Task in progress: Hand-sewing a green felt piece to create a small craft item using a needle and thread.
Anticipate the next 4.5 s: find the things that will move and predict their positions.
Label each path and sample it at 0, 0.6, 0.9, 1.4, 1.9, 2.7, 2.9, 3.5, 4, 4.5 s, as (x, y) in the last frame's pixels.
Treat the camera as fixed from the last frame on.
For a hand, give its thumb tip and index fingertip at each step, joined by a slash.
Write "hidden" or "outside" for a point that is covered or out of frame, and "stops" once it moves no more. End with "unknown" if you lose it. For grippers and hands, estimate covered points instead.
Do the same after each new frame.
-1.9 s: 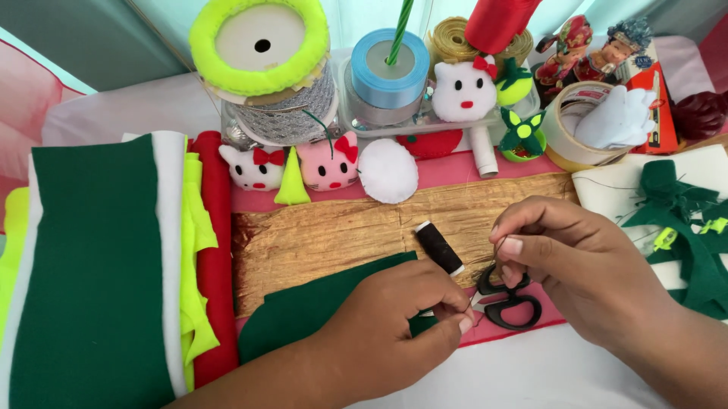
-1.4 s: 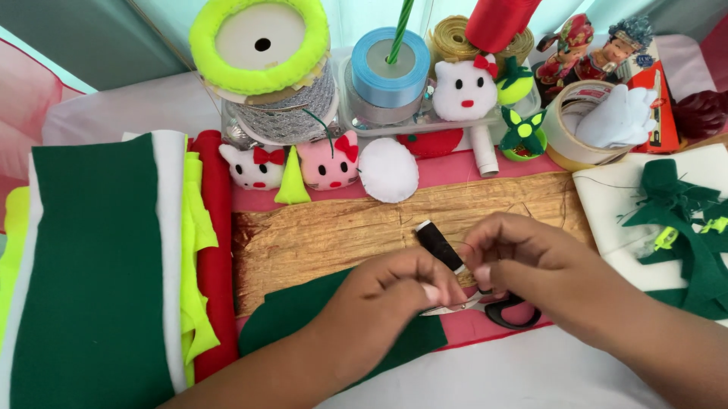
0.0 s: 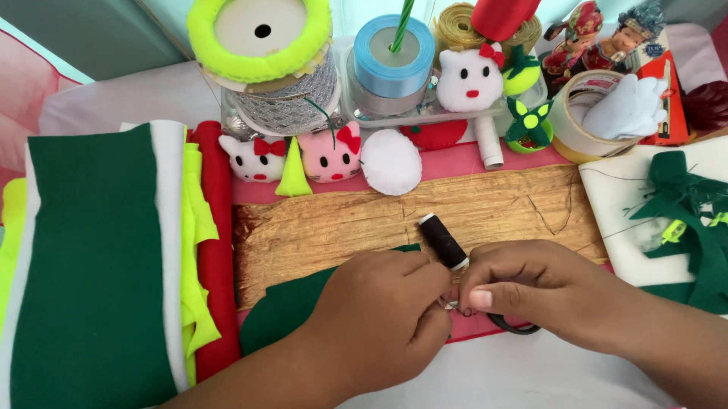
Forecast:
sewing needle with black thread: (458, 302) (455, 303) (455, 299) (457, 294) (459, 284) (460, 272) (463, 268) (467, 276) (458, 279) (470, 308)
left hand: (434, 302)/(428, 308) (433, 303)/(427, 309) (425, 296)/(425, 307) (418, 287)/(417, 304) (416, 277)/(411, 297) (402, 266)/(414, 285) (393, 259)/(407, 275) (453, 266)/(476, 284) (441, 257)/(452, 266) (465, 315)/(461, 331)
right hand: (468, 294)/(469, 318) (463, 320)/(464, 322) (470, 308)/(471, 314) (474, 300)/(479, 308) (480, 292)/(484, 303) (489, 275)/(496, 285) (498, 271)/(503, 280) (478, 283)/(480, 288) (477, 294)/(471, 291) (485, 305)/(476, 312)

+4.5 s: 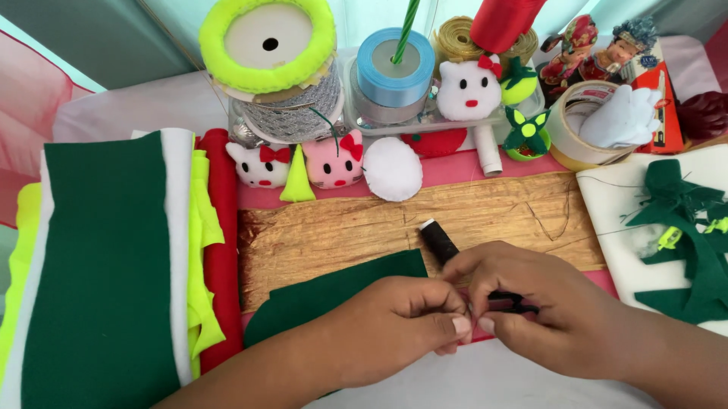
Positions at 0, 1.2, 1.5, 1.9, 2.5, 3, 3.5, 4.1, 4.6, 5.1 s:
sewing needle with black thread: (471, 315) (471, 290) (468, 287) (463, 279) (465, 281) (463, 279) (456, 276) (452, 283) (459, 275) (454, 276)
left hand: (466, 321)/(462, 337) (459, 301)/(477, 298) (463, 299)/(471, 304) (454, 285)/(462, 292) (449, 281)/(455, 289) (453, 291)/(451, 284) (450, 280)/(446, 277) (438, 296)/(442, 299) (449, 292)/(446, 287) (451, 288)/(447, 276)
right hand: (486, 312)/(476, 319) (481, 290)/(478, 287) (477, 292)/(469, 280) (482, 282)/(462, 265) (478, 278)/(470, 283) (475, 273)/(468, 280) (464, 282)/(460, 284) (463, 287)/(458, 292) (470, 273)/(468, 280) (465, 281)/(460, 282)

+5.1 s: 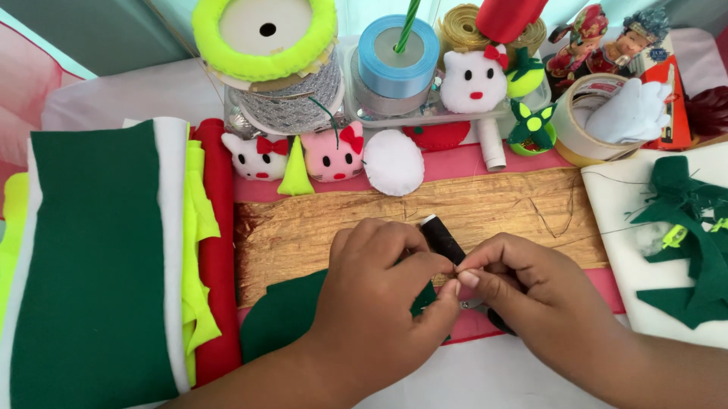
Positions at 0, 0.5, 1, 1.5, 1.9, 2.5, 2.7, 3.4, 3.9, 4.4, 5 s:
sewing needle with black thread: (456, 273) (452, 276) (454, 282) (459, 276) (461, 274) (464, 276) (471, 276) (461, 285) (463, 290) stops
left hand: (453, 286)/(449, 274) (446, 281)/(437, 289) (440, 301)/(438, 303) (457, 291)/(453, 289) (451, 300)/(444, 297) (457, 282)/(460, 279) (452, 273)/(460, 276) (436, 267)/(445, 274) stops
right hand: (466, 278)/(461, 279) (461, 281)/(456, 285) (464, 285)/(460, 292) (464, 282)/(462, 287) (472, 274)/(468, 282) (476, 274)/(467, 274) (500, 262)/(484, 250) (474, 298)/(474, 309) (477, 302)/(485, 317) (477, 307)/(485, 322) (483, 313)/(477, 327)

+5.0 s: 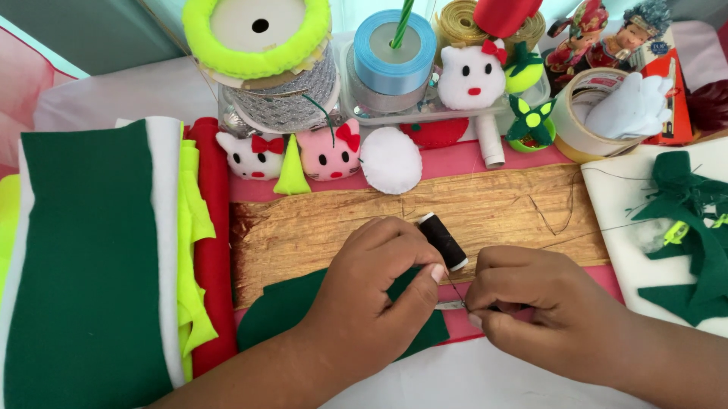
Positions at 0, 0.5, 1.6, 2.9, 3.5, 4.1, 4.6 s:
green felt piece with rounded end: (296, 302) (296, 302) (296, 302) (296, 302) (363, 356) (383, 361) (449, 346)
sewing needle with black thread: (457, 291) (455, 293) (465, 274) (536, 215) (521, 215) (531, 230) (498, 252)
left hand: (435, 267)/(443, 276) (435, 271)/(438, 279) (454, 266)/(472, 264) (373, 244)/(382, 230) (378, 273)/(373, 273) (408, 255)/(434, 243) (452, 274)/(454, 259)
right hand: (482, 311)/(475, 325) (479, 311)/(477, 326) (470, 290)/(463, 276) (547, 208)/(570, 222) (531, 212)/(533, 218) (553, 239)/(539, 232) (491, 293)/(477, 274)

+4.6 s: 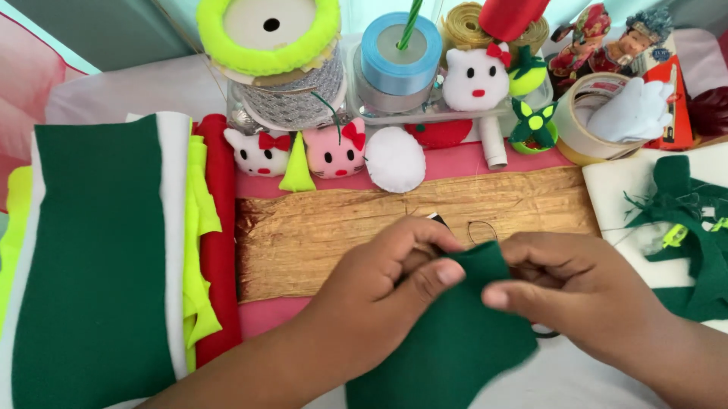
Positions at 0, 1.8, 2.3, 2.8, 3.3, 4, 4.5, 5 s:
green felt piece with rounded end: (455, 335) (532, 196) (414, 226) (448, 258) (486, 282) (462, 262) (466, 266) (472, 271)
sewing needle with black thread: (500, 252) (549, 245) (506, 359) hidden hidden hidden hidden hidden
left hand: (456, 271)/(457, 257) (368, 210)/(395, 191) (381, 210)/(368, 167) (426, 248)/(405, 170) (453, 276)/(476, 237) (427, 236)/(455, 218) (426, 238)/(452, 223) (430, 243)/(456, 232)
right hand: (493, 292)/(480, 273) (669, 212)/(679, 236) (471, 360)/(465, 326) (512, 277)/(501, 254) (547, 239)/(542, 219) (510, 231)/(506, 241) (516, 234)/(527, 263) (522, 230)/(556, 271)

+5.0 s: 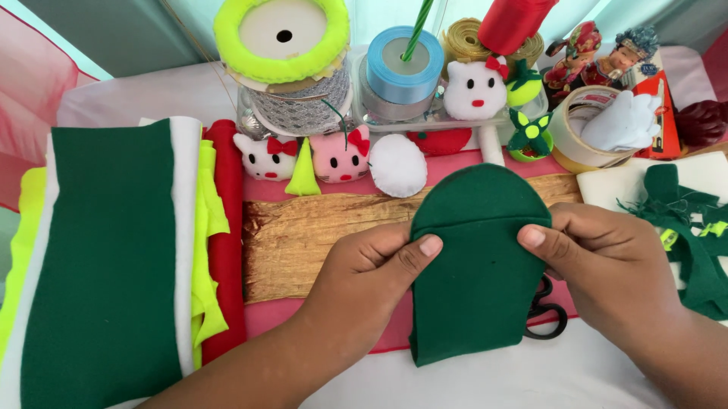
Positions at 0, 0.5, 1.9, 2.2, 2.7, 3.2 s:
green felt piece with rounded end: (478, 267) (471, 258) (423, 322) (428, 322) stops
left hand: (436, 241)/(460, 232) (437, 240)/(456, 220) (428, 262)/(435, 269) (428, 266)/(427, 279) (429, 267)/(437, 267) (430, 267)/(442, 264)
right hand: (523, 231)/(555, 270) (517, 232)/(512, 242) (484, 291)/(469, 284) (476, 297)/(464, 297) stops

